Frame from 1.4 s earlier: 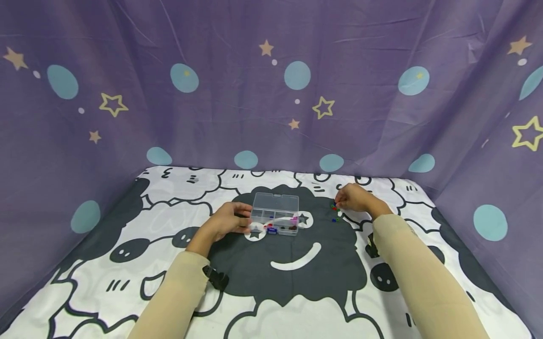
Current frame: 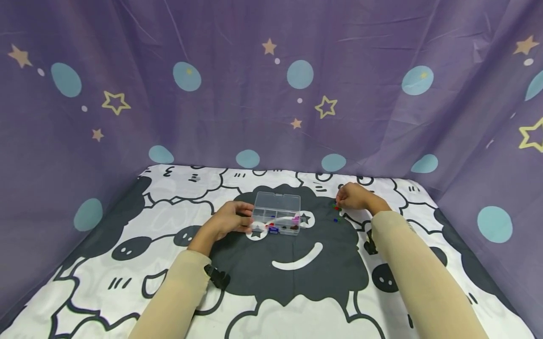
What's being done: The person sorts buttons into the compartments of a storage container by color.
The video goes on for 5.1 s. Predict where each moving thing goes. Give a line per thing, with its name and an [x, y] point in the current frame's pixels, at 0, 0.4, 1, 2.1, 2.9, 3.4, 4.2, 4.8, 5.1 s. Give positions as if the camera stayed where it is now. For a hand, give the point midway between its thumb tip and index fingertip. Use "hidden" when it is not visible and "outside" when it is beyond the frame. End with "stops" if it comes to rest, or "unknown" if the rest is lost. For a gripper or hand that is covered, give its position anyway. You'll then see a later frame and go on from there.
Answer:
blue button: [336, 203] [336, 203] [336, 203] [337, 204] [320, 200] [302, 200] [282, 208] [273, 212] [273, 213]
right hand: [332, 205] [332, 205] [329, 204] [332, 205] [315, 200] [298, 200] [278, 208] [269, 212] [268, 211]

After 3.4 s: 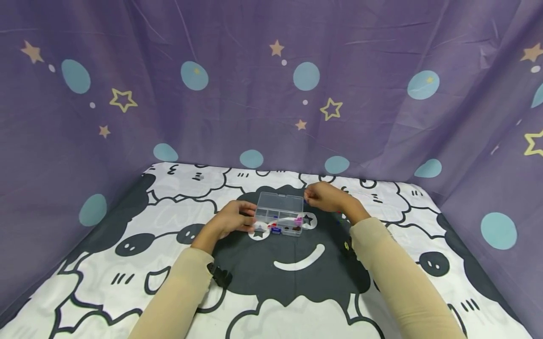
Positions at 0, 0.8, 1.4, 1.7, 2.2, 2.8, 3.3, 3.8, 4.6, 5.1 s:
blue button: [305, 202] [285, 209] [276, 212] stops
right hand: [301, 201] [281, 209] [272, 212] [271, 212] [284, 210] [302, 213] [321, 218] [332, 221] stops

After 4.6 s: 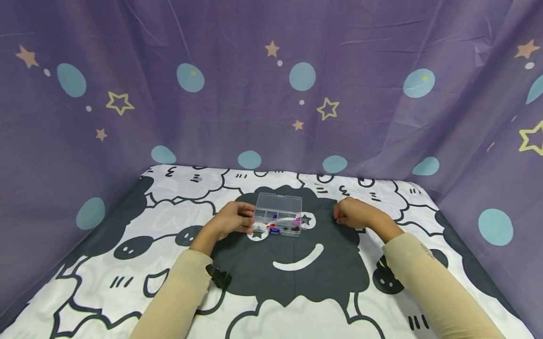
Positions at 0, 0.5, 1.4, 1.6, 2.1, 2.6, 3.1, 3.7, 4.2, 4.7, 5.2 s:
blue button: [336, 222] [334, 218] [316, 214] [311, 213] [302, 214] [290, 215] [280, 215] [278, 216] stops
right hand: [332, 221] [332, 218] [313, 213] [308, 214] [300, 215] [288, 216] [278, 216] [272, 214] [274, 212] [292, 203] [315, 198]

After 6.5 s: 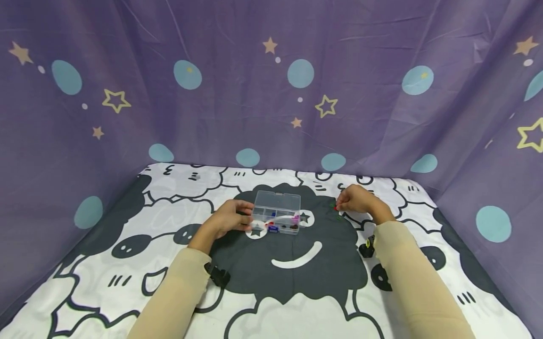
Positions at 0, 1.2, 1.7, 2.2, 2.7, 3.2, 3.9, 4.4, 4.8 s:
red button: [336, 208] [335, 209] [335, 208] [333, 206] [318, 204] [297, 207] [274, 215] [272, 219] [265, 224]
right hand: [332, 209] [329, 209] [329, 209] [328, 208] [315, 204] [294, 208] [272, 216] [268, 217] [281, 209]

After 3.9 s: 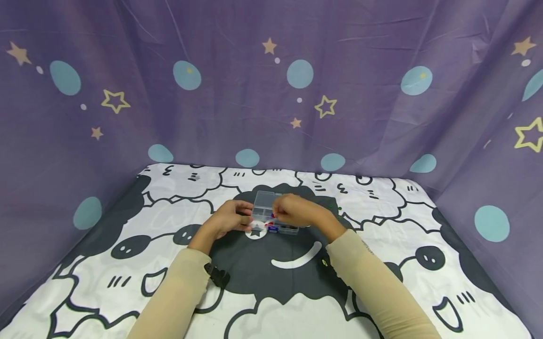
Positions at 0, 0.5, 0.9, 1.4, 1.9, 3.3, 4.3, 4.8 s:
red button: [274, 216] [272, 219] [265, 224] stops
white button: [341, 212] [341, 212] [341, 212] [341, 212] [341, 212] [341, 211] [318, 204] [297, 206]
right hand: [272, 217] [268, 217] [281, 209] [306, 205] [326, 202] [336, 209] [313, 205] [292, 207]

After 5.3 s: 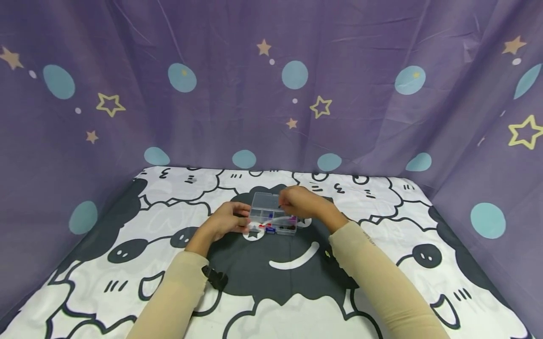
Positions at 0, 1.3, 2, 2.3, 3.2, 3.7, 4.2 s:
right hand: [275, 207] [253, 213] [284, 205] [298, 203] [321, 204] stops

